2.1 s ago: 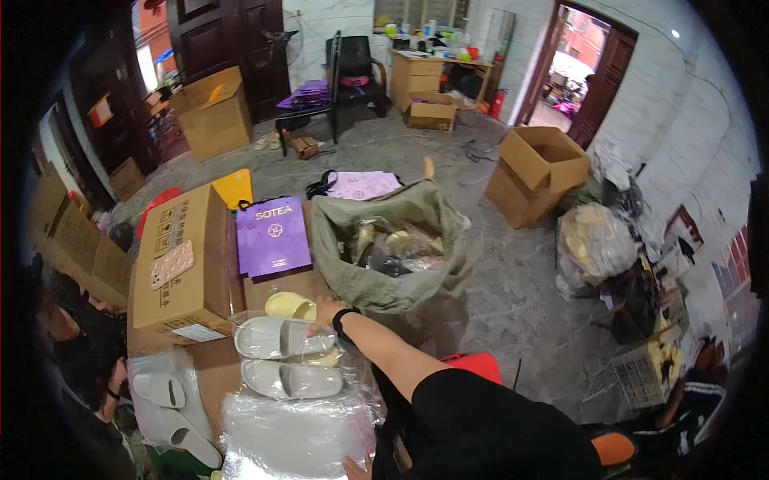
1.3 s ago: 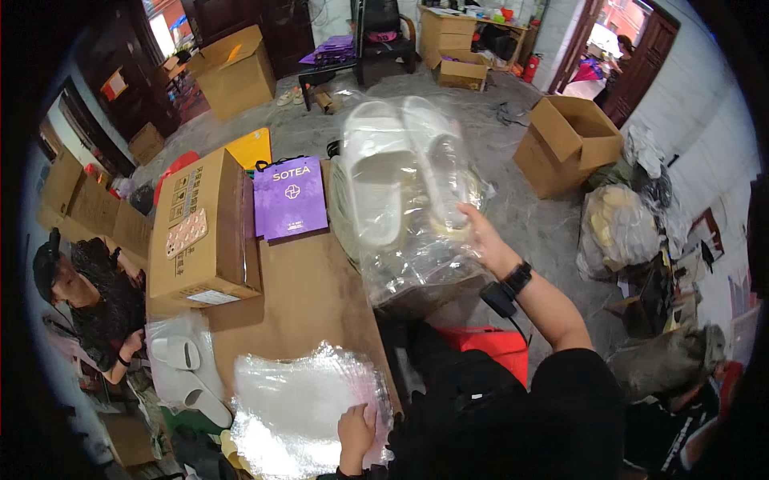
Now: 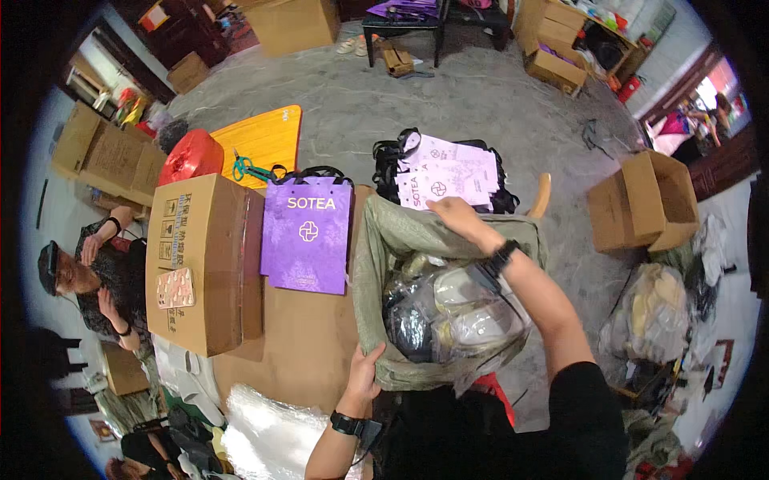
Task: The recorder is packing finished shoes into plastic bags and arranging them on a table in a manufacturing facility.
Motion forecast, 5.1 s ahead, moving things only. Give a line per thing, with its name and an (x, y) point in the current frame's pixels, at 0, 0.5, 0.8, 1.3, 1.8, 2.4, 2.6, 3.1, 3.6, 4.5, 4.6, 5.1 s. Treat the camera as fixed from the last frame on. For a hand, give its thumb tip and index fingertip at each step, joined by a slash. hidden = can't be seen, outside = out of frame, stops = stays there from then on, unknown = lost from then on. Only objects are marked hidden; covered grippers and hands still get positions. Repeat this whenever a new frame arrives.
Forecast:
filled green woven sack: (445, 294) (402, 265) (363, 277) (427, 383) (484, 460) outside (573, 438) (574, 392) (595, 431) (555, 455) (550, 454) (568, 441)
empty green woven sack: (649, 422) (649, 422) (649, 422) (649, 422) (649, 422) (649, 422) (649, 422) (622, 284) (605, 279) (447, 330) (426, 345) (447, 427)
left hand: (384, 344)/(379, 332) (380, 342)/(379, 333) (384, 337)/(380, 326) (355, 396)/(352, 386) (362, 418)/(360, 403) (532, 424)/(539, 409) (539, 442)/(550, 436) (524, 278)/(540, 250) (482, 247)/(494, 238) (232, 269)/(240, 247) (228, 277)/(237, 254) (256, 342)/(266, 324)
right hand: (426, 211)/(439, 224) (369, 197)/(373, 199) (360, 204)/(361, 199) (488, 276)/(521, 241) (531, 316)/(531, 319) (572, 386)/(560, 389) (509, 415)/(522, 410) (530, 428)/(528, 431) (543, 445)/(542, 434) (598, 368)/(591, 360) (594, 365)/(589, 358) (595, 341)/(587, 334)

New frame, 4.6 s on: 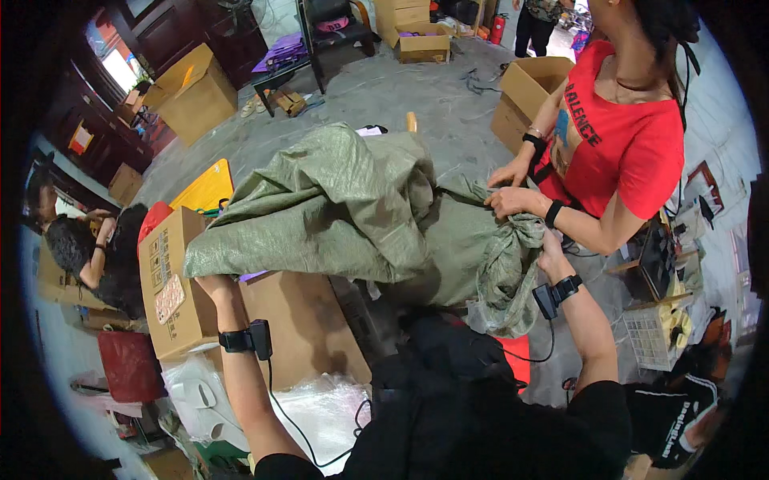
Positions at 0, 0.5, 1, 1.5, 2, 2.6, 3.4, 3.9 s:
filled green woven sack: (475, 254) (492, 238) (497, 239) (512, 229) (539, 216) (581, 236) stops
empty green woven sack: (322, 214) (335, 242) (343, 253) (352, 251) (372, 251) (386, 257) (418, 286) (419, 280)
left hand: (201, 248)/(205, 236) (225, 279)/(231, 266) (259, 284)/(256, 282) (261, 291)/(257, 288) (285, 276)/(281, 272) (296, 267)/(302, 264) (367, 372)/(371, 359) (361, 374)/(364, 355)
right hand: (534, 222)/(525, 219) (526, 207)/(513, 204) (529, 217)/(523, 221) (530, 229)/(534, 229) (589, 231)/(591, 234) (488, 247)/(518, 230) (487, 228)/(483, 228) (504, 224)/(498, 212)

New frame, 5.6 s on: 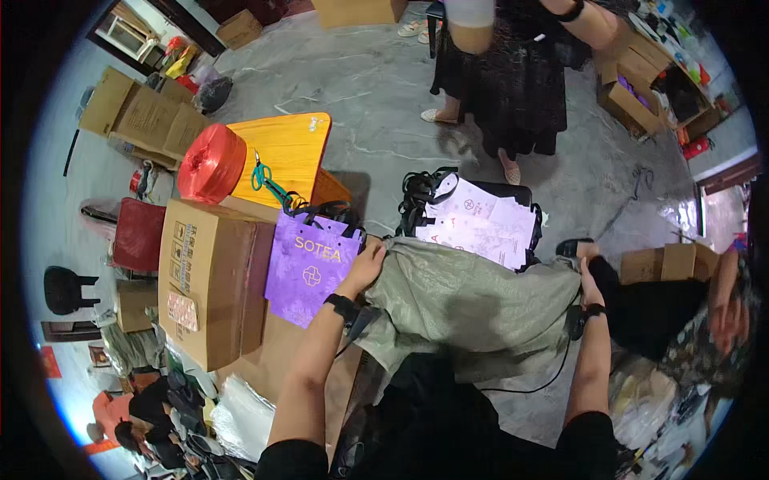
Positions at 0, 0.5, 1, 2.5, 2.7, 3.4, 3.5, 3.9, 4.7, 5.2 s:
empty green woven sack: (471, 306) (468, 308) (401, 338) stops
left hand: (388, 249)/(385, 244) (389, 323)/(381, 306) (383, 404)/(380, 393) (407, 431)/(411, 427) (408, 431)/(413, 427) (414, 436)/(417, 432) (411, 436)/(414, 432) (384, 449)/(381, 448) (313, 437)/(304, 432) (228, 459)/(232, 461)
right hand: (582, 265)/(576, 270) (571, 321)/(582, 307) (436, 317)/(446, 291) (314, 397)/(309, 392) (315, 398)/(310, 395) (322, 419)/(316, 415) (325, 419)/(318, 416) (327, 417)/(312, 419) (312, 428)/(299, 426) (320, 426)/(302, 414)

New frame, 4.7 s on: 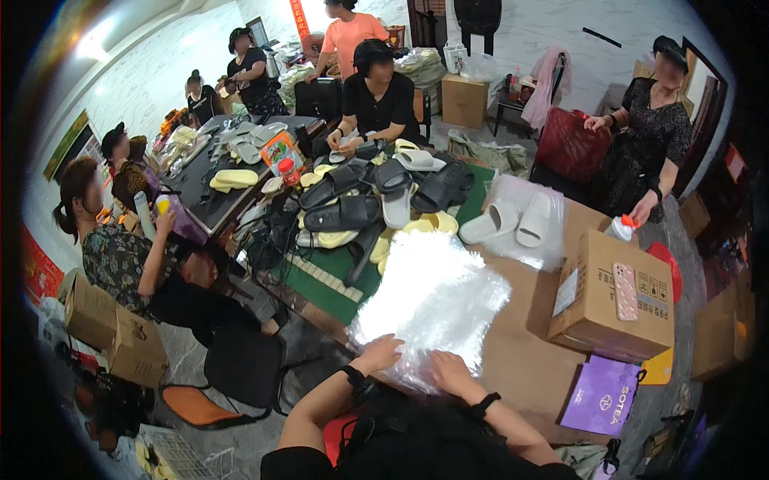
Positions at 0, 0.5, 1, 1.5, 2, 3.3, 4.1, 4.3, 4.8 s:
pair of black slippers: (339, 202) (340, 202) (353, 203) (344, 215) (404, 287) (419, 305) stops
left hand: (398, 354)/(400, 340) (345, 209)/(333, 208) (352, 201)/(349, 196) (349, 210)/(349, 210) (401, 282)/(404, 281) (458, 414)/(490, 406) (450, 307)/(450, 300) (459, 305)/(465, 305) (455, 324)/(464, 326)
right hand: (431, 371)/(430, 353) (415, 367)/(428, 346) (413, 373)/(429, 354) (415, 372)/(432, 353) (435, 347)/(439, 337) (503, 308)/(502, 308) (472, 233)/(464, 228) (456, 223)/(449, 218) (407, 237)/(401, 221)

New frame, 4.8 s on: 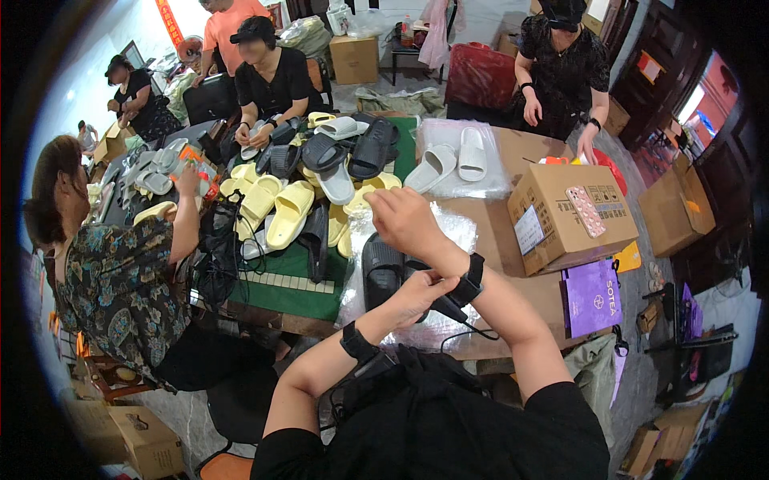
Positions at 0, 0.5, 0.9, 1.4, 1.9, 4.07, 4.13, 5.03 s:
pair of black slippers: (394, 271) (394, 271) (394, 271) (394, 271) (394, 271) (413, 279) stops
left hand: (457, 279)/(461, 278) (449, 288)/(446, 292) (380, 189)/(393, 203) (419, 249)/(409, 250) (391, 314)/(386, 317) (385, 337)/(384, 317) (386, 338)/(385, 319) (527, 329)/(524, 331)
right hand: (379, 212)/(369, 197) (399, 231)/(392, 231) (356, 305)/(342, 293) (352, 342)/(341, 326) (443, 297)/(444, 287) (404, 288)/(417, 272) (410, 289)/(421, 273) (485, 235)/(484, 234)

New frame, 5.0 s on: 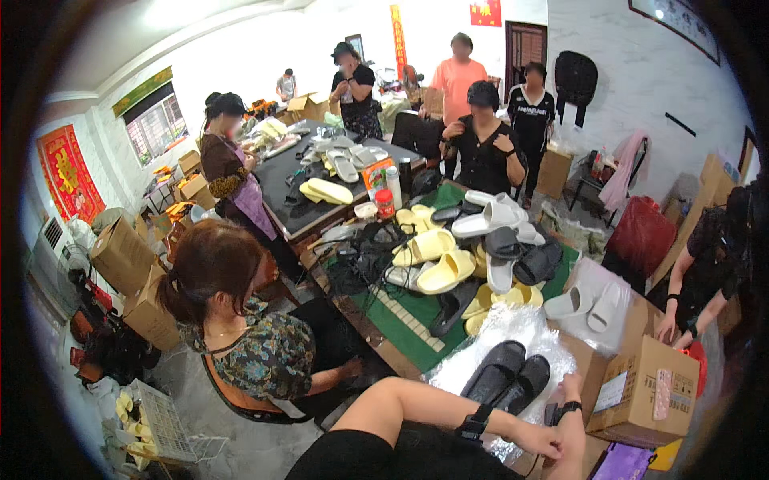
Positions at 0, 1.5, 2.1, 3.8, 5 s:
left hand: (559, 457)/(554, 459) (503, 407)/(511, 416) (437, 435)/(437, 438) (276, 306)/(269, 301) (314, 442)/(326, 435)
right hand: (566, 375)/(566, 374) (561, 337)/(557, 339) (501, 450)/(495, 449) (422, 473)/(421, 472) outside

